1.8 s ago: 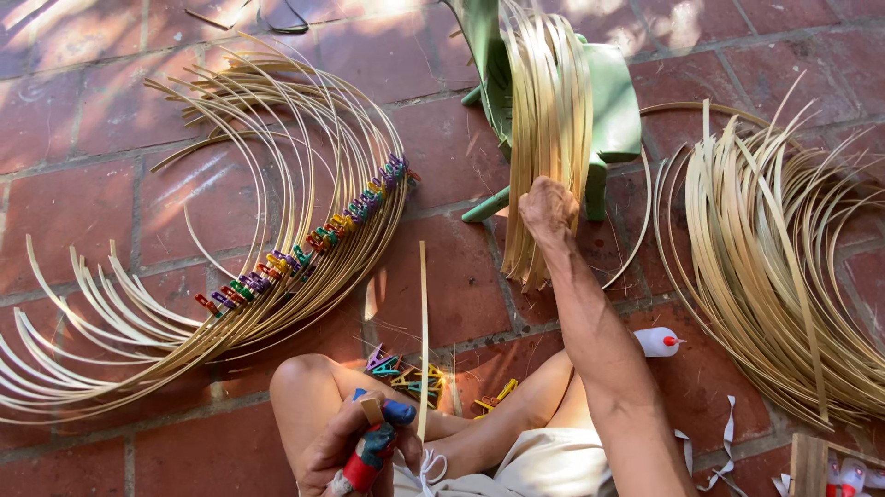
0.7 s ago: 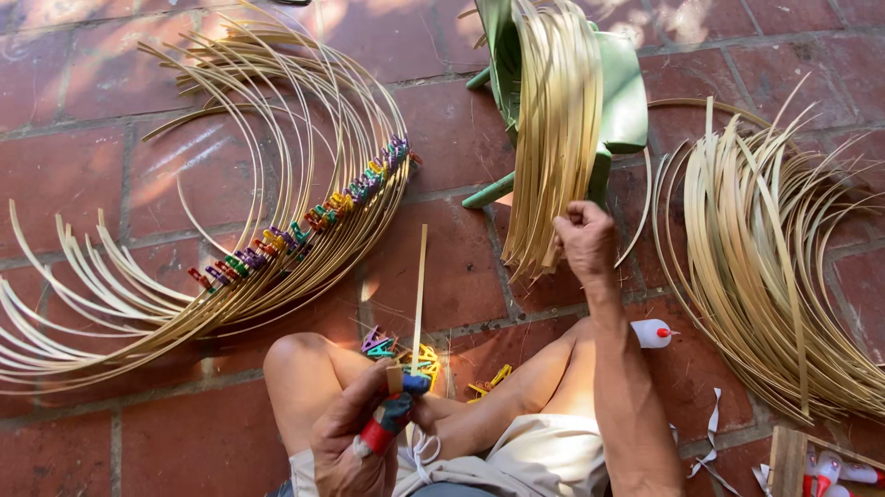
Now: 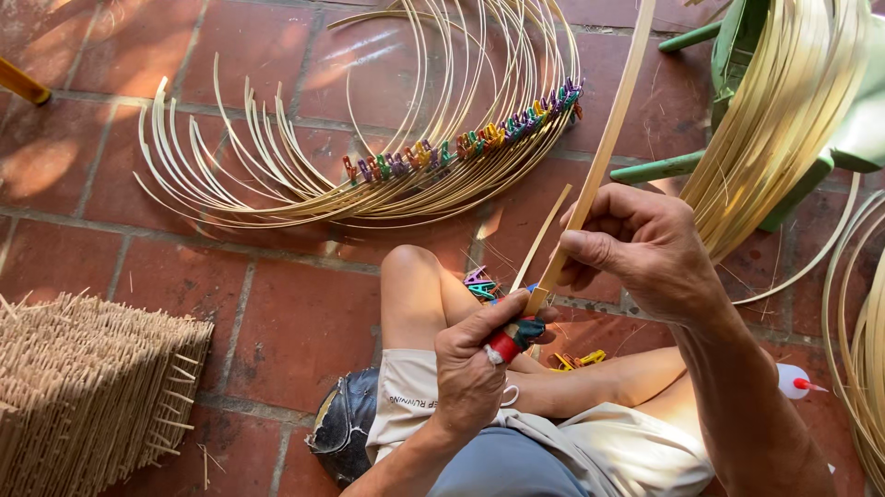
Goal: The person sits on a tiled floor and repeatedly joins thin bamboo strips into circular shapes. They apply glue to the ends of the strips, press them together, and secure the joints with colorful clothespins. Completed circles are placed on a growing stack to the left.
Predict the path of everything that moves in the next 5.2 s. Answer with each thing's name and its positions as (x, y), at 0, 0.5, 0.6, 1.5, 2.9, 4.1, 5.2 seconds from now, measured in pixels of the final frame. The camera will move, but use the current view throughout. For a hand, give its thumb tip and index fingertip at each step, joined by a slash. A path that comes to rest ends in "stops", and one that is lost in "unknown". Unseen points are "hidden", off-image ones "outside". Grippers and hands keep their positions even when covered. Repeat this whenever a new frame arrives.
thin bamboo strip: (528, 260) (525, 265) (525, 265) (558, 436) (539, 328) (534, 325) (562, 307)
thin bamboo strip: (608, 138) (614, 142) (611, 142) (585, 169) (645, 196) (656, 203) (576, 189)
white glue bottle with red nozzle: (791, 382) (791, 382) (791, 382) (791, 382) (750, 415) (755, 391) (786, 371)
left hand: (521, 328)/(526, 294) (519, 331)/(526, 302) (517, 332)/(526, 303) (556, 419)/(567, 355) (592, 419)/(607, 361) (600, 417)/(621, 358) (531, 428)/(545, 371)
right hand: (568, 238)/(563, 229) (561, 270)/(554, 232) (552, 292)/(550, 224) (602, 379)/(603, 324) (714, 445)/(743, 372) (732, 425)/(758, 348) (558, 357)/(560, 357)

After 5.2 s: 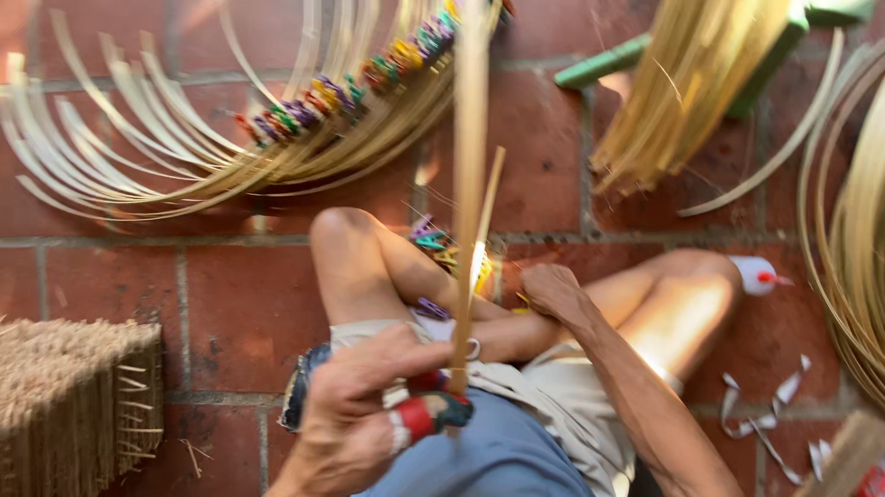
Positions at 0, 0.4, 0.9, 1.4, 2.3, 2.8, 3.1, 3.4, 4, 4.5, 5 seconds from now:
thin bamboo strip: (476, 269) (451, 307) (452, 305) (447, 294) (440, 282) (352, 447) (74, 319) outside (89, 221) hidden hidden
thin bamboo strip: (472, 124) (473, 121) (486, 126) (507, 125) (545, 90) (226, 166) (37, 211) (247, 130) (352, 89) hidden hidden
orange clothespin: hidden (548, 283) (517, 356) (522, 366) (559, 396) hidden hidden hidden (272, 149) hidden hidden
purple clothespin: (433, 309) (433, 309) (433, 309) (422, 324) (361, 404) outside outside outside (239, 130) stops
left hand: (451, 410)/(459, 347) (472, 393)/(471, 335) (476, 396)/(485, 337) (478, 393)/(490, 338) (470, 406)/(486, 382) (13, 367)/outside outside (21, 43)/(12, 53) (260, 150)/(267, 148) (258, 156)/(260, 146) (228, 180)/(223, 167)
right hand: (527, 289)/(530, 289) (585, 288)/(579, 271) (576, 380)/(565, 338) (441, 308)/(444, 288) (437, 413)/(354, 315) (643, 184)/(651, 166) (622, 250)/(628, 234) (617, 265)/(628, 250) (614, 284)/(627, 268) (584, 274)/(594, 261) (666, 137)/(667, 148)

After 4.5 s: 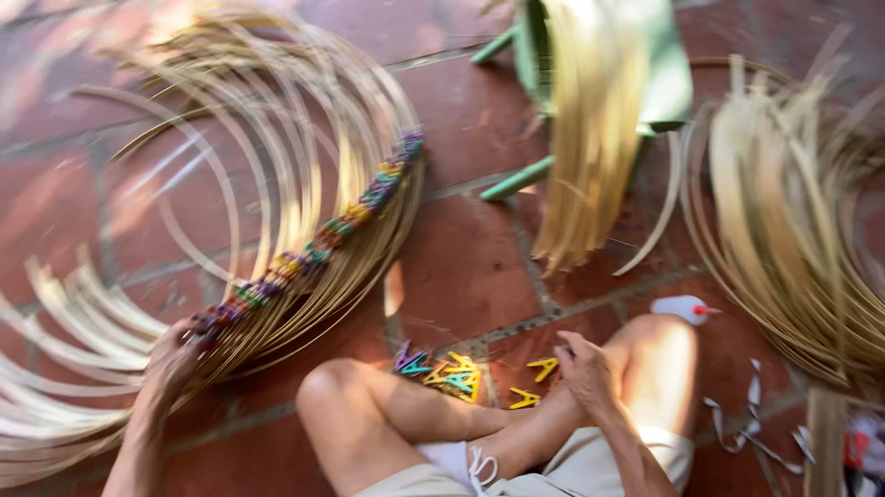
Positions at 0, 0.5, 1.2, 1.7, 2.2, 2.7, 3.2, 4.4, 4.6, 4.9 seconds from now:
thin bamboo strip: hidden (587, 129) (499, 274) (368, 418) (462, 426) (460, 394) (523, 381) (514, 393) (512, 395) (540, 399)
thin bamboo strip: hidden hidden hidden (628, 220) (681, 192) (656, 201) (749, 266) (507, 238) (535, 233) (563, 258)
left hand: (213, 329)/(212, 317) (184, 364)/(176, 353) (466, 202)/(474, 202) (128, 185)/(177, 127) outside/(372, 441) outside/(430, 451) outside/(493, 446) (502, 455)/(495, 418) (522, 452)/(519, 417) (565, 468)/(554, 414)
right hand: (558, 346)/(562, 330) (580, 215)/(584, 224) (525, 345)/(527, 342) (530, 310)/(535, 307) (532, 333)/(550, 313) (613, 330)/(617, 316) (673, 384)/(676, 345) (516, 396)/(501, 353) (535, 426)/(517, 346) (576, 434)/(551, 354)

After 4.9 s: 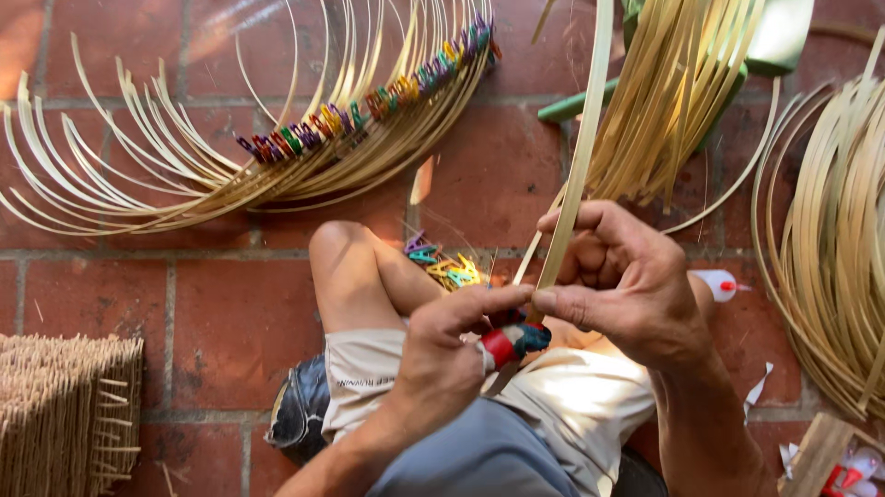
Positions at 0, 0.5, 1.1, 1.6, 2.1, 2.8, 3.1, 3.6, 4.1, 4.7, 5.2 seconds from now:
thin bamboo strip: (523, 269) (536, 280) (542, 259) (545, 282) (470, 336) (444, 287) (433, 287) (419, 291) (421, 293) (460, 286) (481, 290)
thin bamboo strip: (590, 124) (597, 140) (607, 142) (661, 137) (197, 252) (524, 131) (522, 127) (520, 119) (529, 122) (489, 165) (474, 172)
white glue bottle with red nozzle: (715, 284) (715, 284) (715, 284) (715, 284) (715, 284) (786, 260) (674, 316) (651, 322) (644, 324) (744, 272) (719, 282)
left hand: (525, 334)/(532, 287) (539, 349)/(547, 290) (523, 373)/(539, 326) (543, 391)/(565, 342) (395, 435)/(401, 409) (519, 385)/(519, 319) (518, 382)/(521, 310) (519, 369)/(528, 297) (520, 374)/(533, 300) (476, 379)/(476, 323) (474, 389)/(472, 337)
right hand: (546, 300)/(547, 225) (563, 314)/(558, 245) (559, 355)/(540, 305) (644, 338)/(635, 276) (697, 298)/(742, 296) (754, 290)/(796, 247) (676, 361)/(691, 275) (679, 376)/(647, 296) (690, 373)/(651, 285) (734, 273)/(782, 259) (600, 312)/(612, 306)

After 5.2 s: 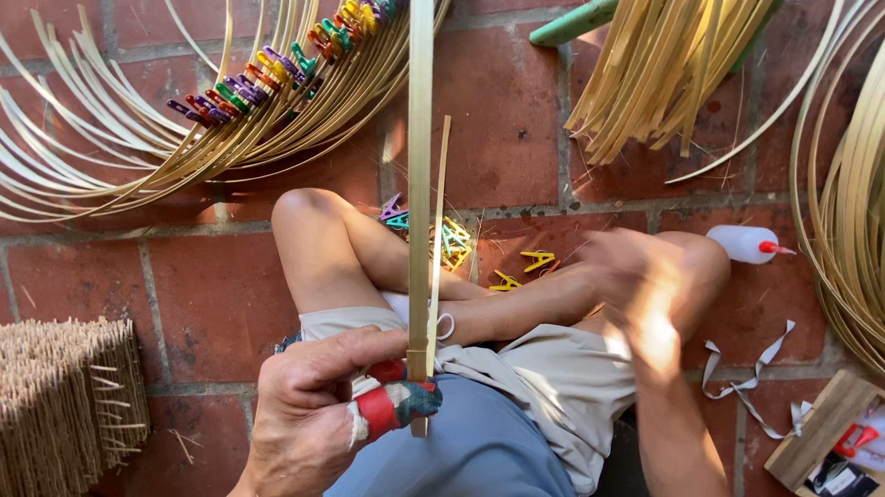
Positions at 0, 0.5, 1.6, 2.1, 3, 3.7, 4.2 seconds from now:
thin bamboo strip: (434, 290) (420, 286) (421, 293) (427, 285) (421, 291) (325, 345) hidden
thin bamboo strip: (419, 145) (439, 110) (450, 126) (380, 130) (505, 99) (43, 161) hidden
yellow clothespin: (538, 260) (518, 279) (482, 364) (430, 357) (486, 392) outside hidden
left hand: (424, 407)/(423, 347) (435, 394)/(439, 340) (430, 401)/(435, 344) (390, 397)/(390, 336) (452, 411)/(458, 380) (107, 427)/(129, 366) outside
right hand: (604, 267)/(617, 260) (536, 262)/(517, 258) (536, 380)/(526, 315) (480, 236)/(467, 228) (458, 342)/(440, 281) (550, 146)/(546, 111) (559, 242)/(563, 229)

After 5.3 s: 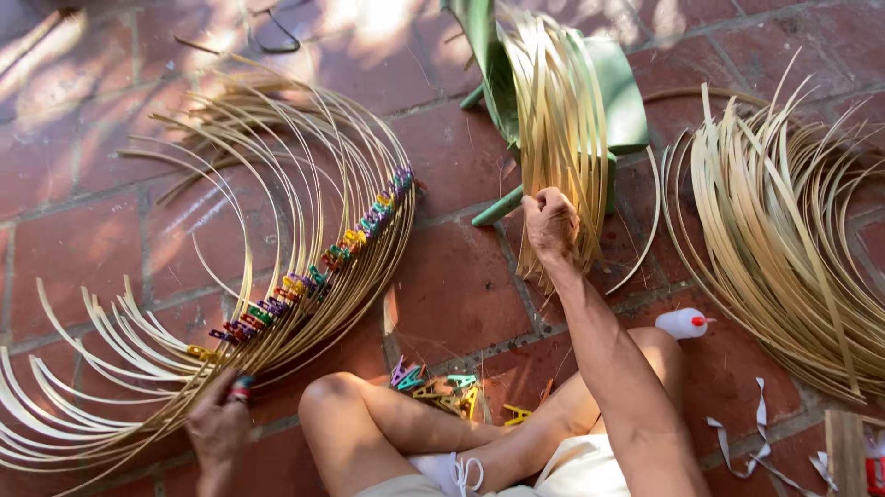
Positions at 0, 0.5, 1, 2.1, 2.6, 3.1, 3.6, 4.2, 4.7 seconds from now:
thin bamboo strip: (550, 131) (524, 137) (297, 286) (466, 346) (463, 351) (461, 356) (459, 361) (487, 363) (503, 368)
thin bamboo strip: hidden hidden hidden (635, 218) (437, 233) (446, 239) (481, 240) (523, 250) (519, 266)
left hand: (234, 385)/(235, 369) (386, 328)/(391, 310) (193, 42)/(212, 68) (474, 439)/(465, 395) (448, 428)/(438, 386) (451, 430)/(446, 394) (465, 423)/(463, 388) (495, 437)/(496, 393) (561, 470)/(542, 405)
right hand: (524, 200)/(531, 213) (509, 239)/(508, 248) (492, 384)/(490, 378) (588, 338)/(593, 311) (447, 343)/(445, 325) (455, 362)/(454, 345) (485, 371)/(479, 331) (523, 372)/(524, 331) (565, 434)/(552, 391)

